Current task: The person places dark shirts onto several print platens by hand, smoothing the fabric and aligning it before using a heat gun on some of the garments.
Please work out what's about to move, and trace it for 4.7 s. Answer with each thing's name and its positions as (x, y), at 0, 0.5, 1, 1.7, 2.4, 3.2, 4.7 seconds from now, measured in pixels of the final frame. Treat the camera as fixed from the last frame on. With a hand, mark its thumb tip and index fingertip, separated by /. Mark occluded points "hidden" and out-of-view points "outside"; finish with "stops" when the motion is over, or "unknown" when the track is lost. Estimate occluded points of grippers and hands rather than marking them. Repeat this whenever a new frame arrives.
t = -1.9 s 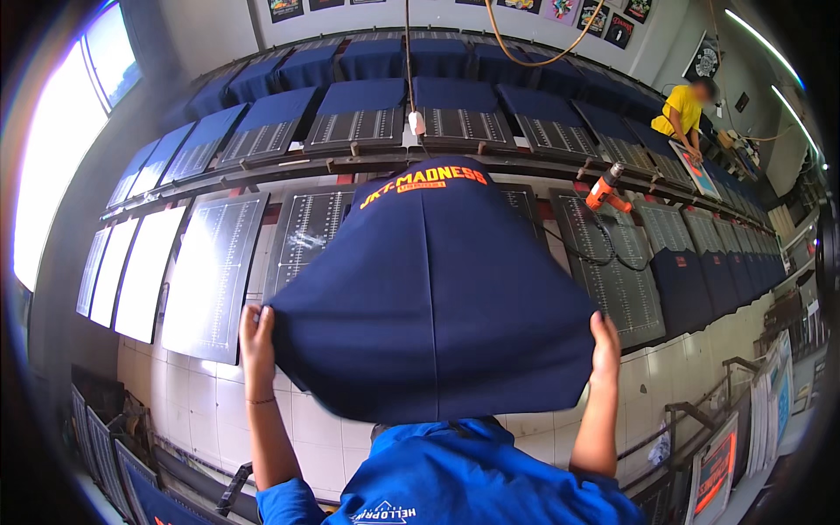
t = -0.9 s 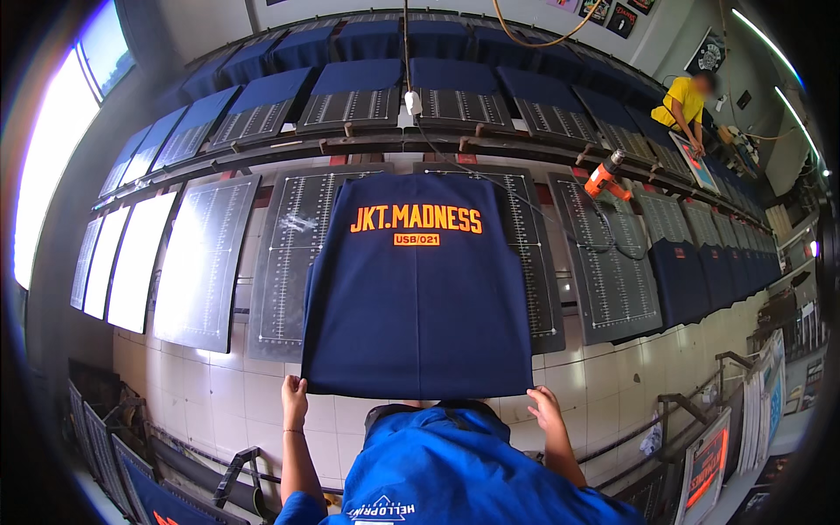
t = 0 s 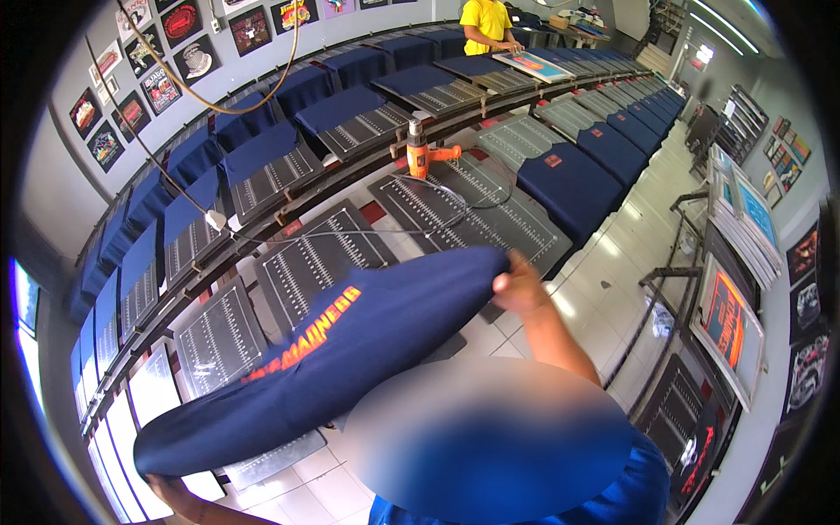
navy shirt with orange print: (335, 361) (501, 186) (524, 232) (465, 251) (551, 180) (551, 180) hidden
navy shirt with orange print: (571, 188) (571, 188) (571, 188) (571, 188) (619, 141) (599, 189) (455, 270)
left hand: (146, 466)/(142, 445) (219, 239)/(227, 234) (387, 416)/(377, 409) (427, 367)/(419, 364) (625, 178)/(635, 185) (506, 253)/(482, 216) (418, 410)/(420, 416)
right hand: (498, 277)/(475, 264) (567, 72)/(552, 82) (581, 244)/(570, 248) (562, 261)/(579, 250) (644, 89)/(636, 92) (694, 149)/(681, 137) (563, 259)/(561, 262)

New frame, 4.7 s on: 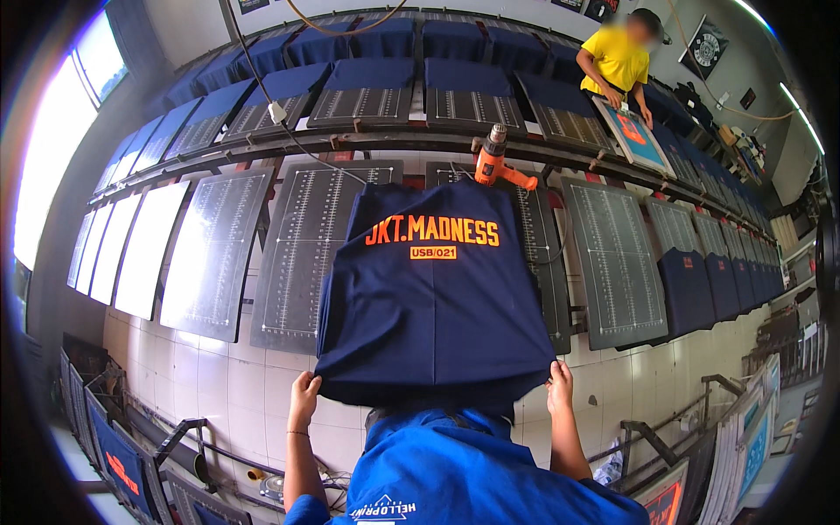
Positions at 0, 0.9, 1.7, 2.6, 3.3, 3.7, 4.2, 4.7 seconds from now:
navy shirt with orange print: (433, 295) (452, 303) (702, 261) (617, 295) (698, 278) stops
navy shirt with orange print: (686, 289) (686, 289) (686, 289) (686, 289) (717, 296) (760, 298) (743, 301) (643, 251)
left hand: (319, 378)/(318, 384) (316, 355)/(315, 351) (583, 174)/(590, 170) (470, 395)/(468, 388) (695, 304)/(693, 306) (731, 323)/(733, 330) (711, 263)/(712, 249) (599, 166)/(600, 160)
right hand: (554, 363)/(550, 363) (543, 362)/(537, 352) (767, 240)/(758, 232) (633, 366)/(627, 365) (748, 311)/(745, 306) (794, 301)/(791, 288) (783, 330)/(781, 310) (733, 202)/(727, 200)

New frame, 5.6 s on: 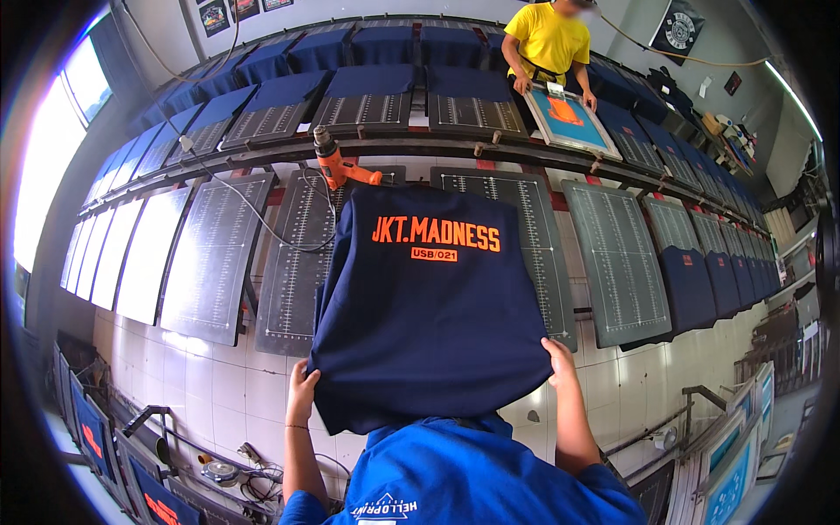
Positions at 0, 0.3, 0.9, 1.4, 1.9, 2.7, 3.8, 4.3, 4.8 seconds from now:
navy shirt with orange print: (430, 302) (428, 294) (423, 272) (438, 246) (441, 247) (434, 253) (452, 288) (461, 294) (542, 282)
left hand: (318, 373)/(315, 362) (321, 388)/(320, 388) (330, 348)/(321, 353) (334, 308)/(324, 305) (347, 213)/(343, 217) (327, 320)/(319, 322) (326, 340)/(312, 331) (321, 348)/(321, 344) (271, 303)/(260, 257)
right hand: (544, 340)/(538, 340) (537, 351)/(534, 354) (532, 330)/(540, 329) (523, 304)/(533, 297) (504, 217)/(513, 212) (528, 308)/(536, 308) (521, 335)/(532, 330) (514, 338)/(514, 336) (688, 277)/(668, 248)

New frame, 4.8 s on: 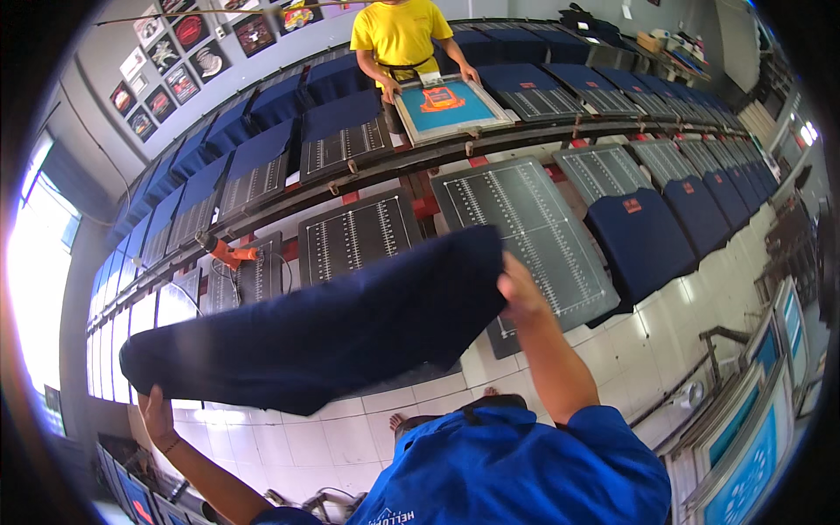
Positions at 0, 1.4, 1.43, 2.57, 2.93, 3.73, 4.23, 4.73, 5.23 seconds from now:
navy shirt with orange print: (335, 328) (470, 278) (470, 278) (464, 278) (459, 273) (456, 267) (458, 268) (454, 263) (479, 258)
left hand: (153, 384)/(149, 360) (389, 387)/(374, 369) (387, 387)/(373, 370) (381, 223)/(376, 223) (383, 223)/(378, 225) (391, 200)/(390, 191) (393, 215)/(385, 210) (408, 231)/(405, 223) (389, 212)/(384, 205)
right hand: (491, 283)/(464, 246) (588, 314)/(585, 312) (588, 314)/(586, 312) (418, 224)/(426, 222) (418, 217)/(425, 220) (431, 219)/(431, 221) (412, 211)/(419, 215) (402, 204)/(398, 203) (520, 276)/(518, 260)

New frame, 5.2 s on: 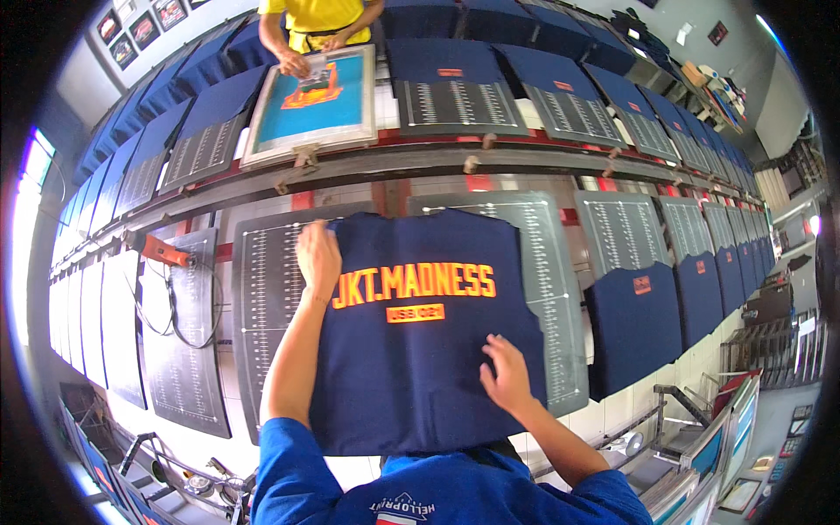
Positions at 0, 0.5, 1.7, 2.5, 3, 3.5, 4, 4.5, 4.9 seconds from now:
navy shirt with orange print: (634, 325) (634, 325) (699, 319) (645, 427) (515, 355) (463, 380) (410, 358) (413, 347) (408, 342)
left hand: (331, 242)/(326, 230) (472, 307)/(468, 296) (697, 372)/(691, 380) (601, 472)/(590, 440) (240, 319)/(223, 281) (123, 409)/(112, 370) (300, 437)/(289, 423) (305, 449)/(305, 453) (303, 449)/(298, 454)
right hand: (479, 369)/(482, 349) (609, 372)/(629, 361) (780, 320)/(775, 305) (761, 372)/(764, 348) (707, 258)/(690, 250) (719, 343)/(696, 320) (541, 414)/(534, 403) (544, 431)/(548, 429) (533, 437)/(537, 436)

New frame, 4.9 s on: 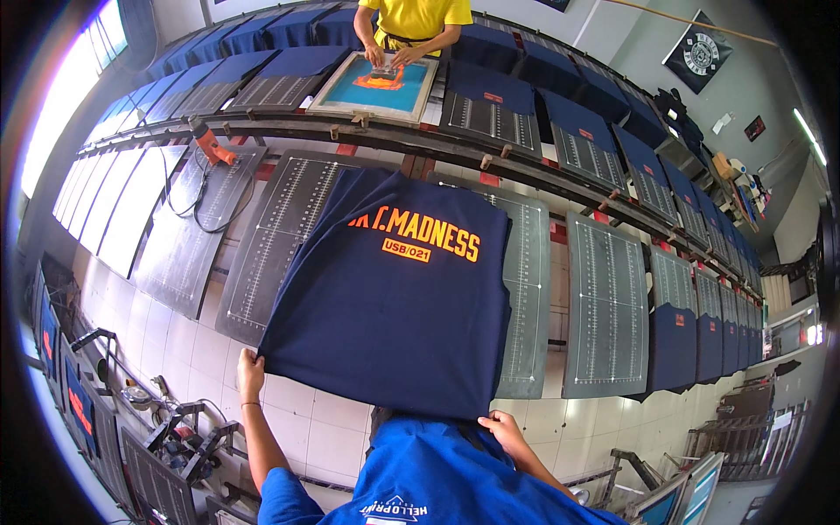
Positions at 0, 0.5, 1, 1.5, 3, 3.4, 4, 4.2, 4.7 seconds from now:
navy shirt with orange print: (391, 299) (413, 275) (621, 326) stops
navy shirt with orange print: (673, 346) (673, 346) (673, 346) (673, 346) (708, 386) (680, 396) (663, 306) (688, 267) (629, 337)
left hand: (259, 355)/(252, 358) (367, 205)/(365, 198) (313, 193)/(308, 189) (307, 257)/(297, 248) (688, 388)/(689, 393) (696, 359)/(694, 357) (694, 245)/(682, 231) (728, 237)/(727, 228) (626, 379)/(624, 369)
right hand: (480, 419)/(484, 421) (516, 372)/(516, 375) (500, 352)/(504, 349) (493, 318)/(501, 314) (776, 372)/(777, 361) (747, 410)/(746, 398) (756, 295)/(752, 293) (770, 292)/(766, 289) (706, 359)/(700, 356)

